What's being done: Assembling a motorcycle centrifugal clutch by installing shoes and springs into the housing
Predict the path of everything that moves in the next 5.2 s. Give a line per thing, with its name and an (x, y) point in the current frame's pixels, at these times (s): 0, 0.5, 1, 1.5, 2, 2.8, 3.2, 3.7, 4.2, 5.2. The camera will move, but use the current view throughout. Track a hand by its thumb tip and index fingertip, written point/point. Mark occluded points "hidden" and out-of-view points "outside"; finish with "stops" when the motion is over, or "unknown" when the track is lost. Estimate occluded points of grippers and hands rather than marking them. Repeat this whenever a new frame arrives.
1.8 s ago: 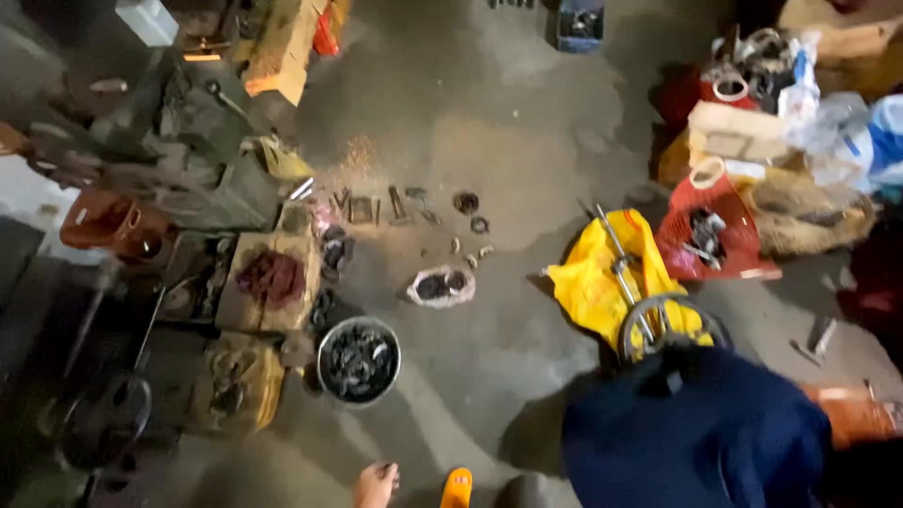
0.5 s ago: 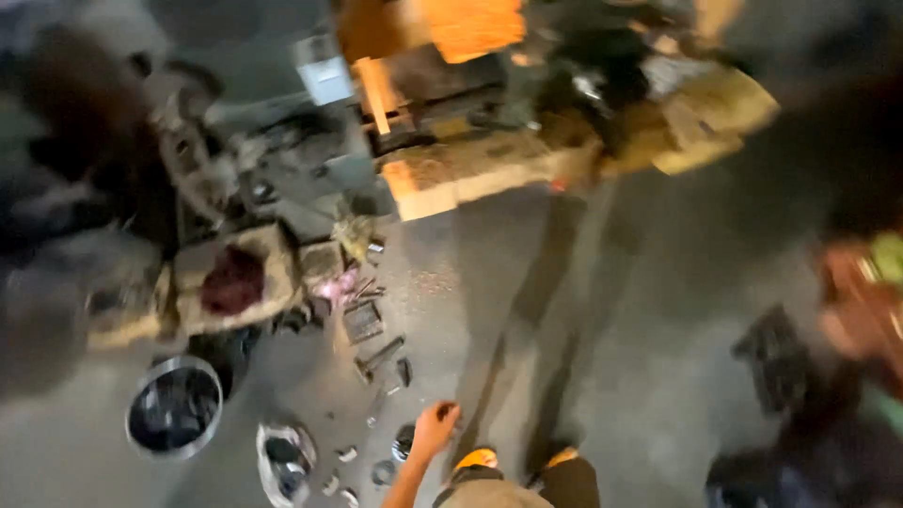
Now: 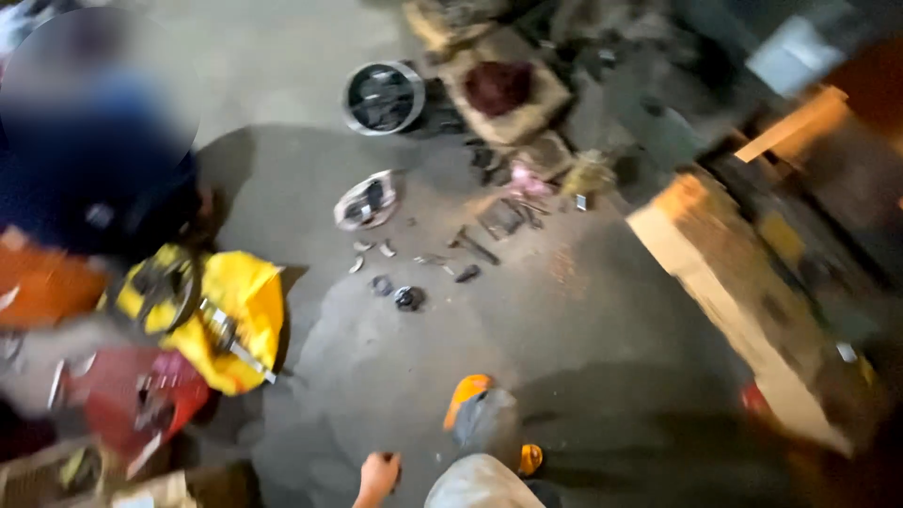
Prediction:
thin metal rod: hidden hidden (430, 257) (430, 257) (430, 257) (430, 257) (430, 257) (419, 280) (405, 305) hidden
left hand: (398, 457)/(396, 475) (457, 463)/(457, 464) (440, 375)/(438, 376) (403, 312)/(402, 317) (402, 312)/(401, 314) (398, 309)/(391, 304) (404, 335)/(398, 330) (417, 333)/(413, 328) (407, 318)/(400, 312) (410, 326)/(402, 326)

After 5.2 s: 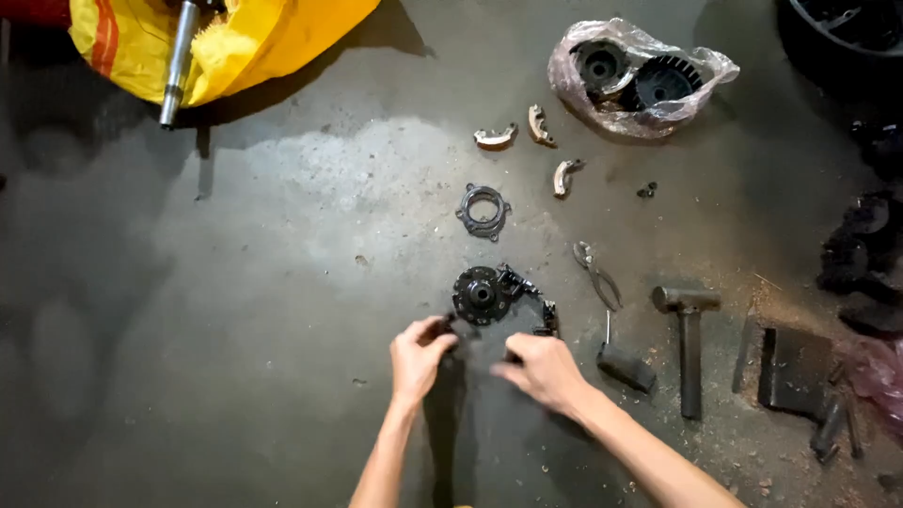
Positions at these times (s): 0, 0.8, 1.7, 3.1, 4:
dark worn clutch shoe: (444, 330) (433, 307) stops
dark worn clutch shoe: (514, 282) (514, 282) (498, 303) (466, 310) (465, 347)
thin metal rod: hidden (600, 289) (555, 289) (562, 360) (574, 349)
left hand: (456, 340)/(444, 321) (490, 304)/(492, 294) (507, 301)/(509, 286) (469, 318)/(465, 296) (485, 366)/(474, 339)
right hand: (491, 371)/(516, 365) (535, 290)/(545, 284) (518, 303)/(516, 305) (526, 324)/(512, 316) (486, 371)/(519, 361)

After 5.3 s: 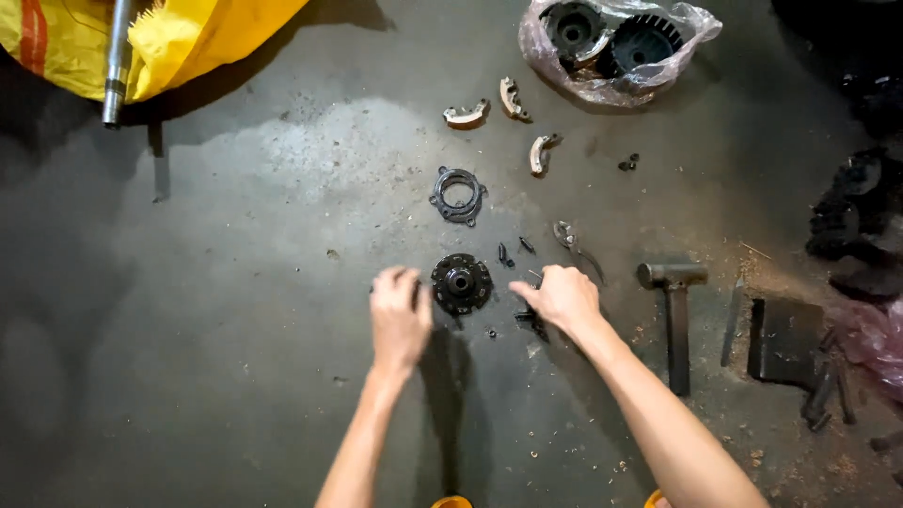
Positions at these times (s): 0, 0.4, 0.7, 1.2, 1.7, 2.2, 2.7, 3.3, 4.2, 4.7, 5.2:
dark worn clutch shoe: (395, 284) (391, 285) (391, 285) (391, 285) (391, 285) (391, 285) (391, 285) (391, 285) (610, 214) (756, 167) hidden
dark worn clutch shoe: (532, 322) (498, 338) (459, 334) (464, 338) (447, 334) (456, 338) (447, 351) (412, 305) hidden hidden hidden
thin metal rod: (543, 277) hidden hidden hidden (530, 304) (566, 321) (572, 327) (588, 313) (607, 296) stops
small black coil spring: hidden hidden hidden (489, 295) (520, 266) stops
left hand: (426, 287)/(422, 273) (480, 306)/(493, 325) (463, 321)/(462, 310) (468, 326)/(453, 301) (447, 331)/(441, 306) (456, 338)/(450, 312) (450, 348)/(442, 326) (418, 320)/(398, 308) unknown
right hand: (517, 289)/(544, 285) (516, 331)/(508, 318) (504, 322)/(496, 296) (499, 298)/(500, 294) (533, 316)/(526, 310) (480, 335)/(487, 333) (490, 335)/(505, 328) (572, 293)/(569, 279) (380, 299)/(383, 300) (758, 171)/(775, 160) outside

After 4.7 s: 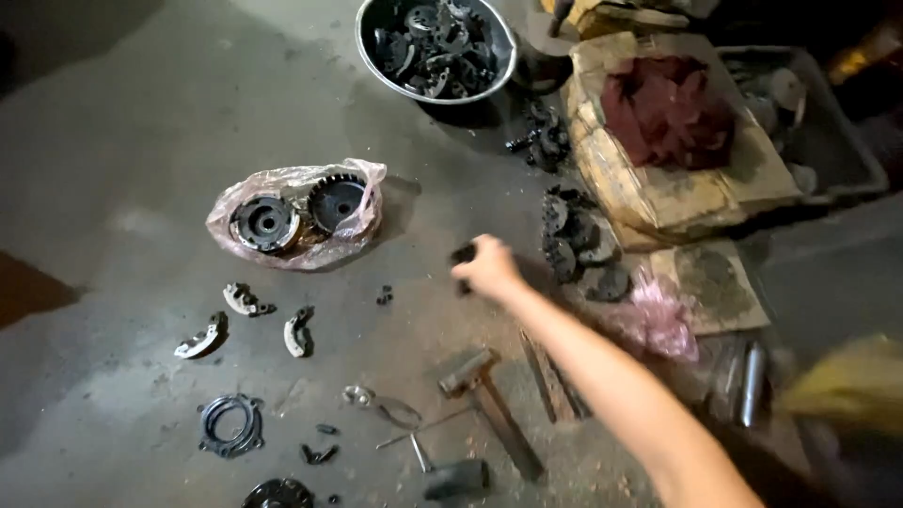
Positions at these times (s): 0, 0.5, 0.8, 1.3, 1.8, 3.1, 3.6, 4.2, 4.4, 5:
round black clutch hub plate: (278, 495) (278, 495) (278, 495) (278, 495) (278, 495) outside outside outside outside outside
silver clutch shoe with tan lining: (296, 332) (296, 332) (296, 332) (296, 332) (296, 332) outside outside outside outside outside
silver clutch shoe with tan lining: (246, 301) (246, 301) (246, 301) (246, 301) (246, 301) (246, 301) (246, 301) (246, 301) (247, 304) (316, 473)
small black rubber damper: outside outside outside outside (345, 490) (337, 498) stops
right hand: (460, 276)/(471, 257) (537, 145)/(547, 126) (445, 348)/(429, 326) outside (345, 503)/(334, 479) outside outside (270, 361)/(273, 340) (259, 325)/(265, 302) (313, 479)/(314, 466)

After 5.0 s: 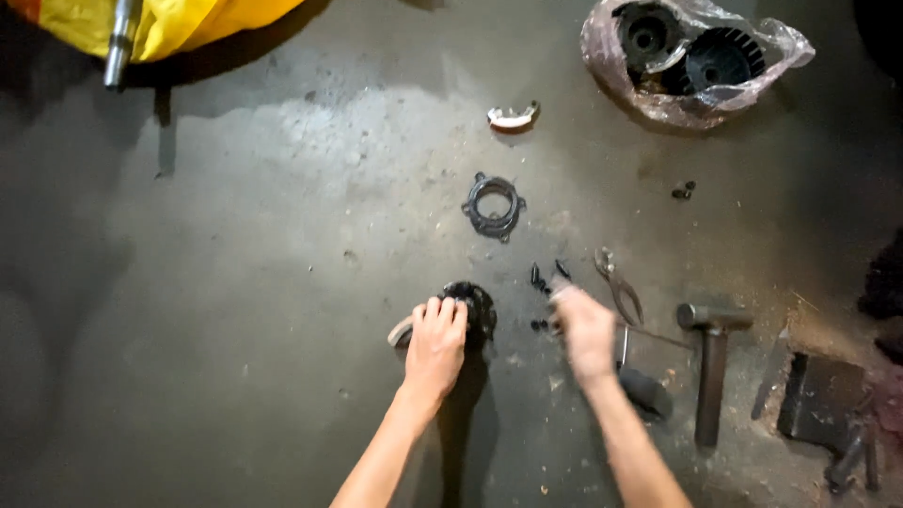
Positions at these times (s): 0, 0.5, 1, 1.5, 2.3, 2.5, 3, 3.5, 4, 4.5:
round black clutch hub plate: (467, 312) (466, 313) (468, 313) (471, 311) (467, 310) (467, 322) (451, 331) stops
silver clutch shoe with tan lining: (401, 332) (402, 334) (403, 333) (407, 331) (405, 330) (405, 314) (440, 286) (438, 285) (440, 290) hidden
silver clutch shoe with tan lining: (562, 294) (495, 350) (491, 344) (500, 357) (500, 358) (474, 386) (452, 380) (430, 374) (409, 369) (417, 301)
silver clutch shoe with tan lining: (514, 119) (514, 119) (514, 119) (514, 119) (571, 270) (551, 352) (484, 356) (481, 352) (494, 360) (494, 362)
small black rubber damper: (545, 325) (545, 325) (545, 325) (545, 325) (545, 325) (545, 325) (545, 325) (545, 325) (545, 325) (571, 309)
left hand: (461, 324)/(462, 306) (461, 319)/(462, 310) (461, 319)/(462, 311) (469, 325)/(466, 310) (467, 326)/(467, 315) (463, 329)/(466, 322) (451, 339)/(454, 328) (450, 339)/(455, 328) (424, 287)/(436, 273) (455, 344)/(449, 321)
right hand: (565, 296)/(560, 287) (487, 357)/(493, 331) (483, 354)/(492, 333) (549, 207)/(548, 173) (548, 285)/(563, 259) (528, 369)/(544, 345) (480, 370)/(479, 337) (477, 368)/(484, 333) (560, 345)/(558, 325) (561, 320)/(565, 306)

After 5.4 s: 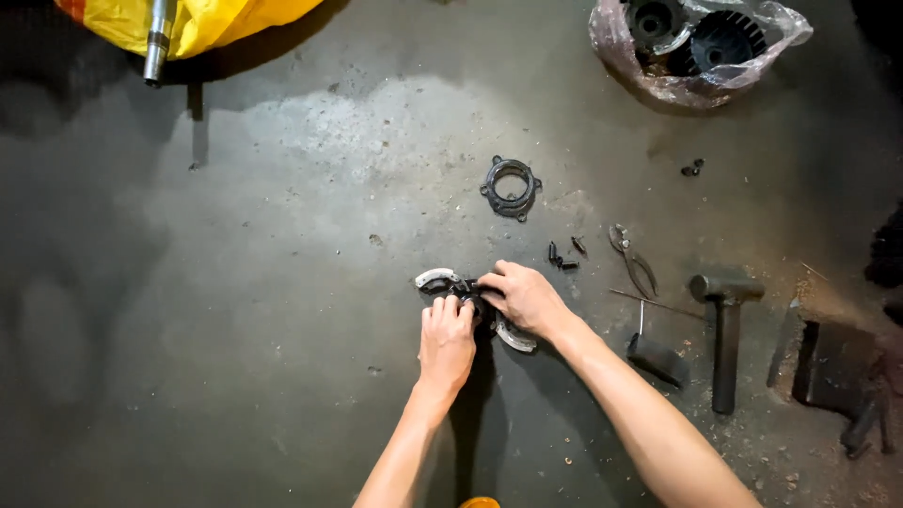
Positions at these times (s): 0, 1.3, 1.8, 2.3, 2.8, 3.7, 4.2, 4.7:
round black clutch hub plate: (466, 302) (468, 327) (488, 311) (500, 315) (499, 313) (496, 297) (505, 299) (503, 306)
silver clutch shoe with tan lining: (436, 279) (429, 302) hidden hidden hidden hidden hidden hidden
silver clutch shoe with tan lining: (514, 336) (489, 308) (480, 283) (482, 291) (477, 290) hidden hidden hidden
left hand: (469, 314)/(470, 304) (476, 342)/(466, 326) (492, 326)/(468, 284) (510, 335)/(477, 293) (506, 333)/(475, 292) (502, 313)/(461, 310) (488, 347)/(489, 274) (504, 352)/(483, 283)
right hand: (488, 297)/(487, 287) (580, 302)/(583, 281) (554, 308)/(552, 290) (524, 314)/(523, 303) (518, 315)/(522, 293) (585, 263)/(580, 252) (569, 254)/(573, 249) (560, 261)/(564, 253)

